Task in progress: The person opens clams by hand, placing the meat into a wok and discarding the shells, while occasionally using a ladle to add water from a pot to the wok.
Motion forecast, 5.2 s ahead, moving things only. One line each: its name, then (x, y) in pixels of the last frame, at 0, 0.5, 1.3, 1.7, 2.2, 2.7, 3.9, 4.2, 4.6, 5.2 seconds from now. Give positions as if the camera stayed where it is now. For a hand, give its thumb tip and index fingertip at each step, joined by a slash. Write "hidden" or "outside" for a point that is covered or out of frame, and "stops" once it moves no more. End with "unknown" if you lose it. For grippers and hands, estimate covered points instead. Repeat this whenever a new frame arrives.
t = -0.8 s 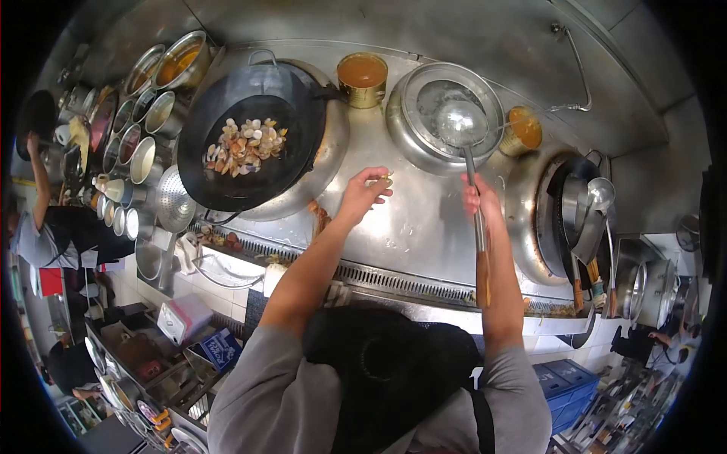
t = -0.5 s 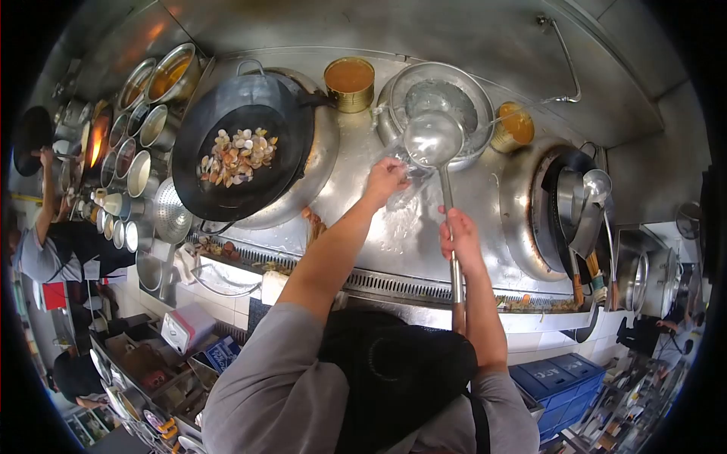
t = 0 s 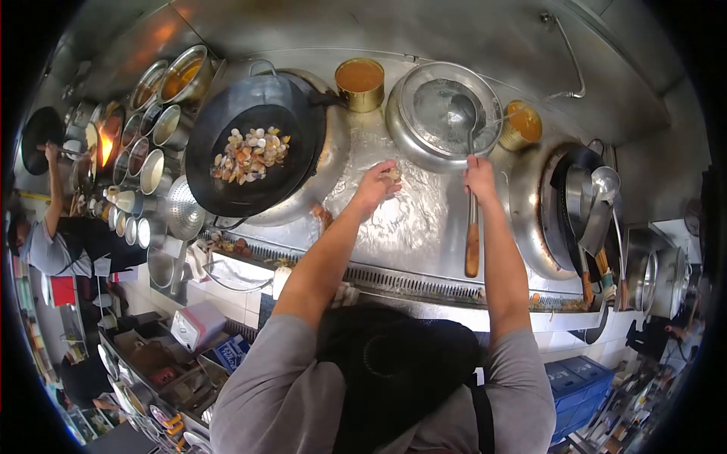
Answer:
steel ladle with wooden handle: (462, 115) (434, 135) (432, 221) stops
small clam: (392, 175) (409, 172) hidden hidden hidden hidden hidden hidden hidden hidden
small clam: hidden hidden (313, 233) (313, 232) (333, 234) (370, 233) (366, 246) (363, 242) (363, 240) (355, 242)
left hand: (396, 175)/(394, 164) (412, 161)/(412, 155) (293, 239)/(290, 226) (308, 236)/(308, 223) (329, 232)/(328, 221) (367, 235)/(370, 215) (369, 247)/(373, 232) (370, 242)/(366, 230) (365, 237)/(357, 231) (354, 246)/(365, 232)
right hand: (472, 151)/(473, 157) (453, 212)/(446, 210) (433, 279)/(444, 268) (437, 265)/(445, 252) (385, 244)/(381, 232) (376, 236)/(375, 225) (374, 252)/(374, 238) (368, 255)/(370, 241) (366, 250)/(369, 232) (380, 249)/(374, 240)

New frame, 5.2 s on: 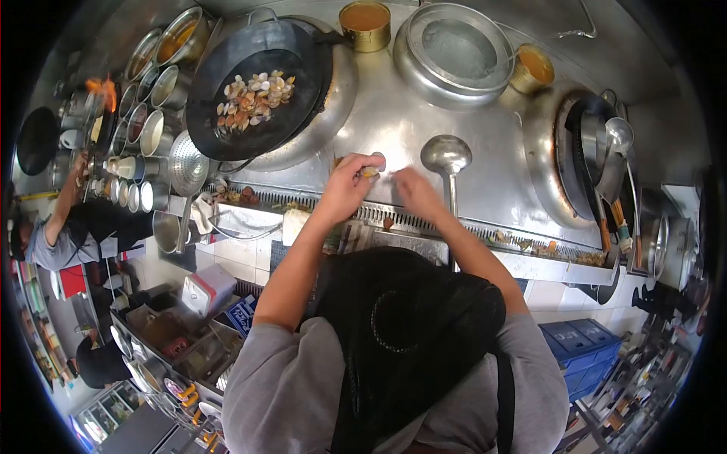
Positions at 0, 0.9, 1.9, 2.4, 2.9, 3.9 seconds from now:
small clam: (369, 171) (433, 266) (380, 149) (382, 151) (388, 150) (456, 255)
left hand: (368, 174)/(380, 159) (398, 309)/(407, 257) (383, 158)/(383, 137) (385, 160)/(386, 138) (375, 147)/(381, 141) (516, 304)/(528, 183)
right hand: (394, 182)/(388, 174) (401, 172)/(397, 172) (391, 151)/(383, 132) (394, 154)/(386, 134) (399, 149)/(398, 129) (455, 205)/(461, 198)

